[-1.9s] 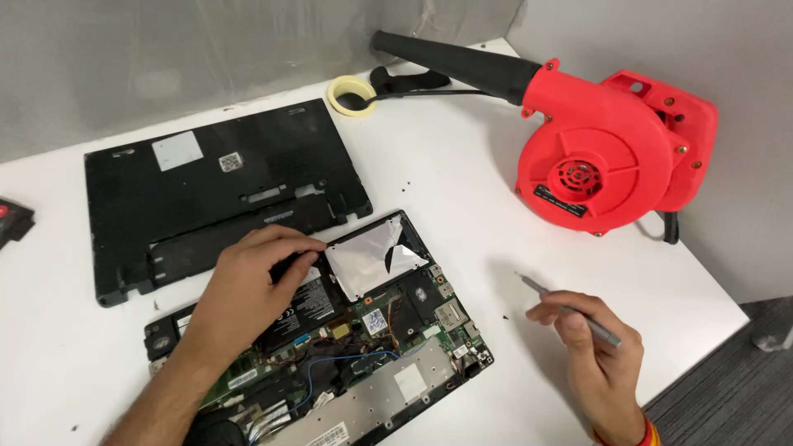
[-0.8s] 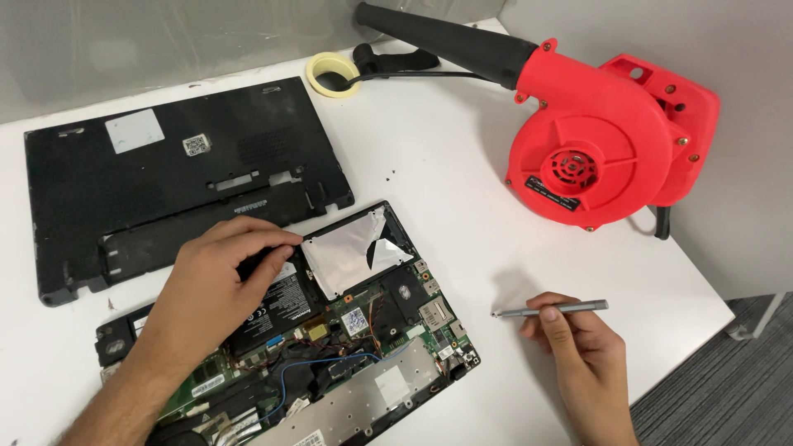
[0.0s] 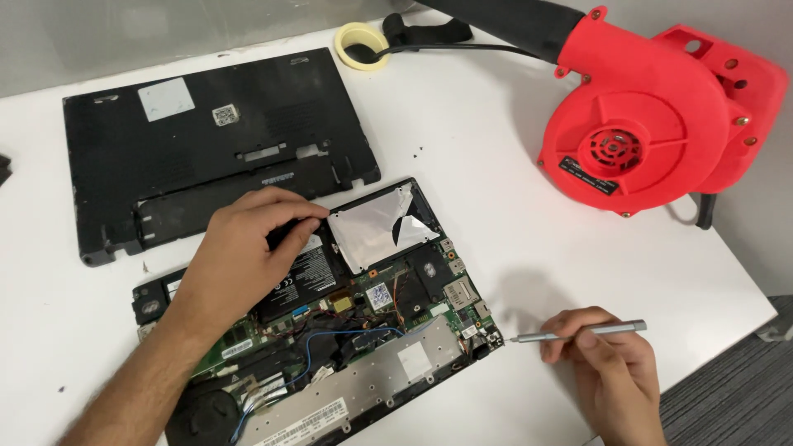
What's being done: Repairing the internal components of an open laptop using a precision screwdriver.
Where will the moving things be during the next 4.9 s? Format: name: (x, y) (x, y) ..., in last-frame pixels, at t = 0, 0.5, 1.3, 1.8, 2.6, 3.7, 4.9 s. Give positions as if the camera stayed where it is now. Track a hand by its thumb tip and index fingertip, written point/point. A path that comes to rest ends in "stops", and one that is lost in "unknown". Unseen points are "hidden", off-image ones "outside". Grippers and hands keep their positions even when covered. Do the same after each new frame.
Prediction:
silver precision screwdriver: (579, 332) (578, 326) (593, 349) (585, 344) (581, 340) (573, 338) (630, 356)
tiny black screw: (504, 341) (505, 335) (519, 353) (512, 343) (511, 348) hidden (553, 349)
left hand: (313, 227)/(322, 213) (316, 228)/(326, 212) (319, 228)/(321, 209) (357, 270)/(329, 197) (454, 312)/(449, 316) (477, 299)/(466, 308) (483, 327)/(449, 328)
right hand: (586, 334)/(562, 336) (582, 328)/(561, 330) (601, 363)/(582, 359) (592, 359)/(571, 347) (580, 353)/(564, 348) (570, 344)/(544, 337) (634, 361)/(630, 357)

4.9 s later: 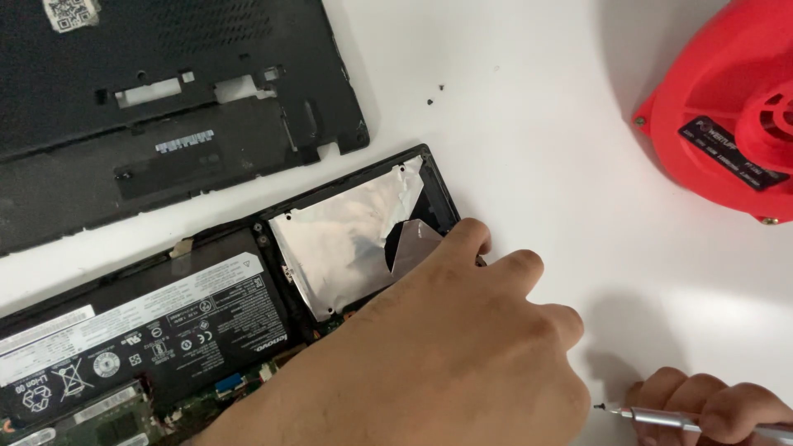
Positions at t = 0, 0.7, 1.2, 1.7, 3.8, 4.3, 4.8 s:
silver precision screwdriver: (706, 425) (687, 409) (682, 403) (675, 399) hidden hidden (599, 369)
tiny black screw: (600, 406) (575, 395) (568, 389) (566, 386) hidden hidden (542, 360)
left hand: (517, 429)/(460, 417) (480, 403)/(462, 405) (479, 397)/(457, 394) (406, 338)/(411, 339) (453, 269)/(478, 173) (419, 337)/(486, 192) (423, 273)/(499, 159)
right hand: (713, 435)/(707, 426) (722, 410)/(682, 416) (706, 412)/(672, 412) (698, 401)/(665, 406) unknown

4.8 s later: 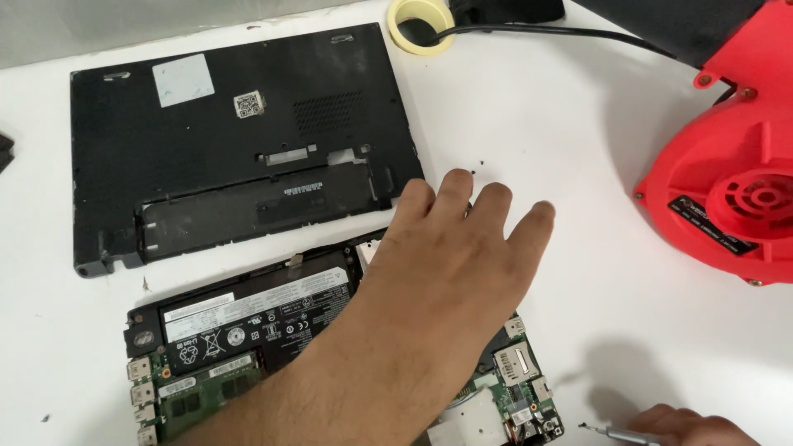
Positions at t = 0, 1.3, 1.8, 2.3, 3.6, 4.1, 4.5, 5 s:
silver precision screwdriver: (644, 439) (577, 288) (546, 243) (544, 241) (522, 225) (506, 229) (506, 226) (495, 222)
tiny black screw: (582, 425) (476, 285) hidden hidden hidden hidden hidden hidden
left hand: (477, 289)/(532, 210) outside/(466, 364) (443, 351)/(429, 328) (431, 355)/(433, 333) (427, 342)/(424, 330) (424, 340)/(421, 332) (427, 331)/(426, 322) (424, 333)/(423, 325)
right hand: (778, 421)/(758, 419) (569, 314)/(545, 260) (536, 273)/(521, 236) (538, 270)/(528, 238) (561, 251)/(550, 204) (541, 241)/(515, 214) (524, 239)/(509, 219) (472, 214)/(521, 205)

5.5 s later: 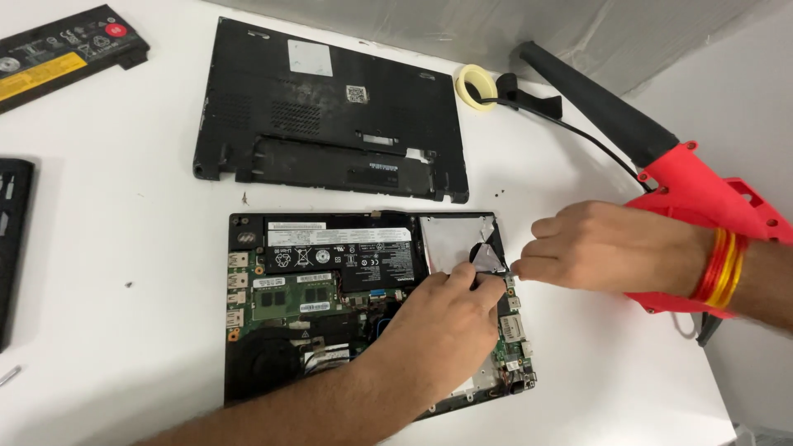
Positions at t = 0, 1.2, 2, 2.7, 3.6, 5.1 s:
silver precision screwdriver: (513, 273) (546, 271) (544, 268) (541, 268) (533, 267) (516, 275)
left hand: (464, 332)/(465, 320) (480, 328)/(470, 317) (470, 329)/(466, 310) (467, 331)/(466, 307) (472, 335)/(464, 314) (497, 345)/(487, 291)
right hand: (556, 274)/(524, 266) (546, 293)/(530, 268) (539, 287)/(534, 264) (540, 285)/(533, 265) (541, 283)/(540, 262) (538, 283)/(559, 267)

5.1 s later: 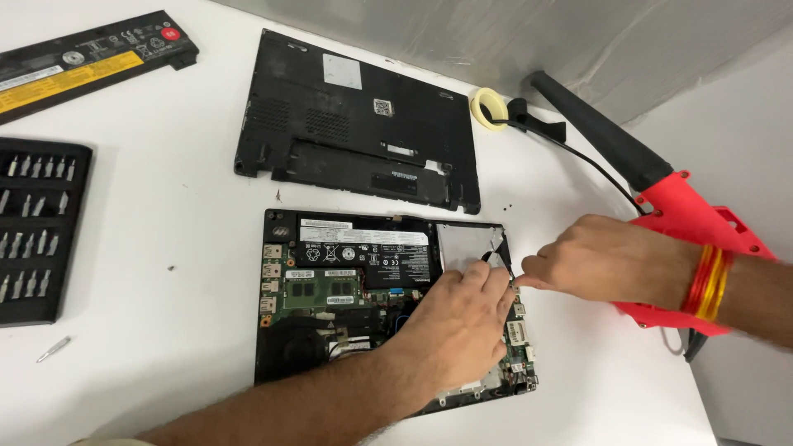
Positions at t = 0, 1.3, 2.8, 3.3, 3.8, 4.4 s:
silver precision screwdriver: (518, 281) (517, 280) (539, 333) (531, 330) (511, 324) (523, 317)
left hand: (499, 345)/(491, 296) (471, 329)/(462, 317) (463, 314)/(463, 305) (460, 319)/(456, 311) stops
right hand: (538, 290)/(558, 276) (550, 283)/(538, 279) (541, 352)/(530, 326) (542, 350)/(531, 327) (565, 336)/(516, 312) (519, 334)/(518, 303)

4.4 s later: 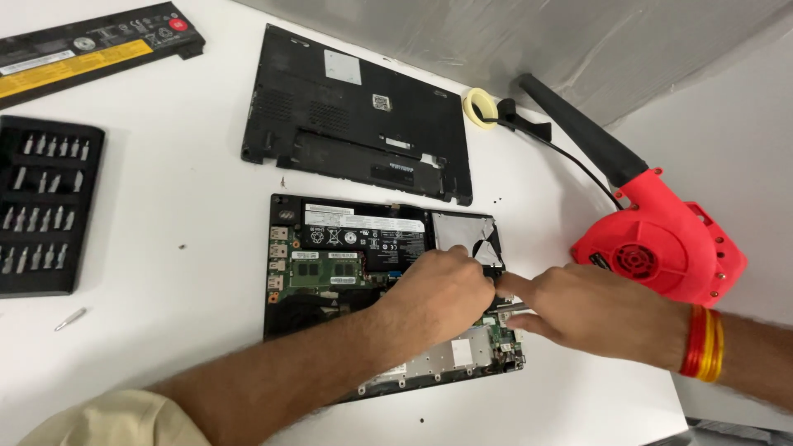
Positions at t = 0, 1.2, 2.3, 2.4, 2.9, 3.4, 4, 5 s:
silver precision screwdriver: (515, 307) (581, 251) (546, 246) (536, 255) (513, 297) (527, 266) (529, 259) (499, 284)
left hand: (452, 306)/(447, 300) (492, 347)/(469, 326) (497, 306)/(501, 299) (493, 313)/(496, 297) (474, 303)/(484, 286) (505, 309)/(495, 298) (474, 287)/(464, 287) (460, 279)/(462, 284)
right hand: (512, 323)/(511, 295) (560, 249)/(569, 272) (532, 235)/(523, 241) (529, 252)/(540, 275) (506, 326)/(504, 313) (500, 301)/(543, 290) (501, 276)/(528, 278) (484, 295)/(489, 282)

